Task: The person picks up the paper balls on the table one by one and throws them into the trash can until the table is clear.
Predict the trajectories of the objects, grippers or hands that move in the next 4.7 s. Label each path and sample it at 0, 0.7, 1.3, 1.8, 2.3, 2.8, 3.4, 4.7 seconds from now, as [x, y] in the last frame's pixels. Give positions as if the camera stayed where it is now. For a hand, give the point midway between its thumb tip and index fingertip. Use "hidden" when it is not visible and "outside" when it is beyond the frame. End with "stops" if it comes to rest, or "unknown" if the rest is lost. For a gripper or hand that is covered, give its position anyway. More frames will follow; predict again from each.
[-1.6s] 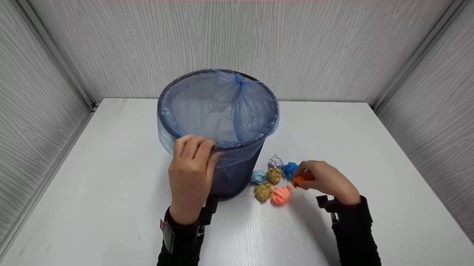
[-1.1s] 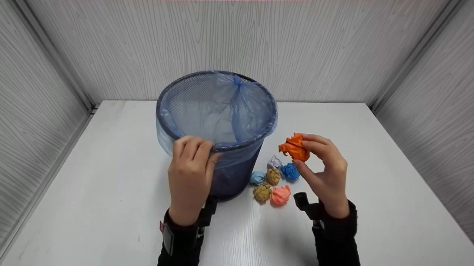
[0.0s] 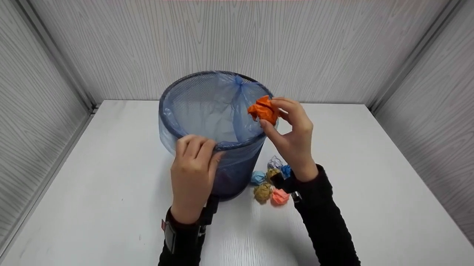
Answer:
orange paper ball: [264, 111] [232, 141] stops
bright blue paper ball: [287, 171] [287, 171] [287, 171] [287, 171] [289, 169] [289, 171] [294, 146] [258, 123]
right hand: [264, 109] [260, 114] [276, 136] [279, 152] [282, 165] [283, 169] [288, 142] [265, 130]

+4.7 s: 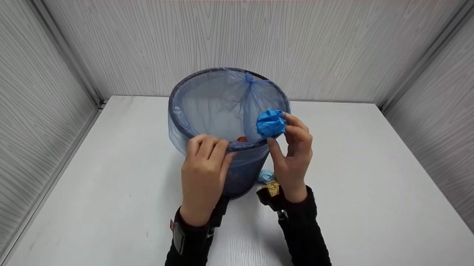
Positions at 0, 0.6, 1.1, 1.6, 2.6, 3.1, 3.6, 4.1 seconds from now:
coral pink paper ball: [288, 196] [288, 196] [288, 196] [288, 196] [290, 188] [292, 164] [294, 156] [273, 131]
right hand: [277, 130] [276, 133] [289, 147] [285, 168] [283, 186] [283, 162] [285, 150] [269, 134]

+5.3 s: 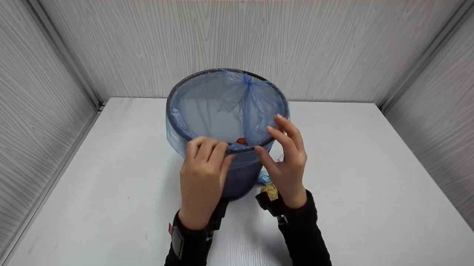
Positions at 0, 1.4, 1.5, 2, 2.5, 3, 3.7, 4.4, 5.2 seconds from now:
mustard yellow paper ball: [280, 177] [280, 177] [280, 177] [280, 177] [279, 177] [280, 177] [290, 158] [310, 135] [266, 134]
right hand: [259, 135] [277, 153] [276, 156] [273, 172] [275, 173] [276, 175] [283, 156] [304, 133] [265, 135]

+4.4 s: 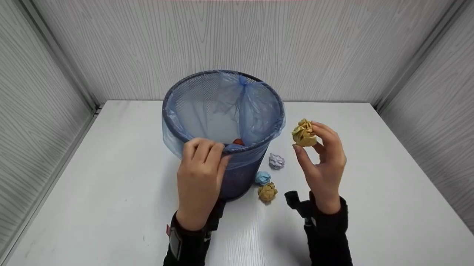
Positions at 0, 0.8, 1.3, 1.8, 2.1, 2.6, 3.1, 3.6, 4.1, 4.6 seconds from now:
mustard yellow paper ball: [304, 134] [261, 134] [245, 134] hidden hidden hidden hidden hidden hidden hidden
right hand: [299, 133] [260, 135] [256, 134] [255, 138] [261, 139] [274, 149] [258, 178] [256, 187] [259, 188] [264, 189]

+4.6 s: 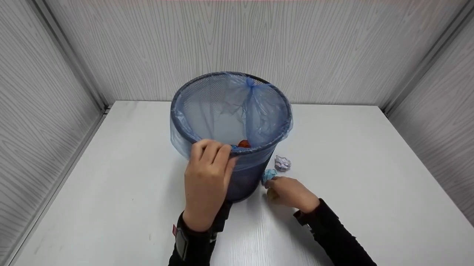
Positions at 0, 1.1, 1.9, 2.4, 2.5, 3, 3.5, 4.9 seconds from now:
mustard yellow paper ball: [273, 194] [296, 153] [288, 141] [275, 136] [270, 136] [246, 145] hidden hidden
right hand: [269, 191] [289, 150] [288, 142] [276, 142] [272, 141] [261, 139] [259, 141] [276, 138]

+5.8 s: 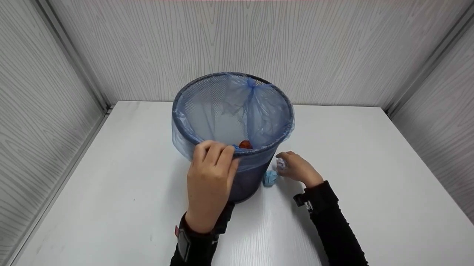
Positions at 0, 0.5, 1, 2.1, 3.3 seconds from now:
white paper ball: [281, 164] [283, 168] [284, 167] [300, 145] [323, 133]
right hand: [275, 162] [278, 165] [280, 166] [290, 140] [310, 134]

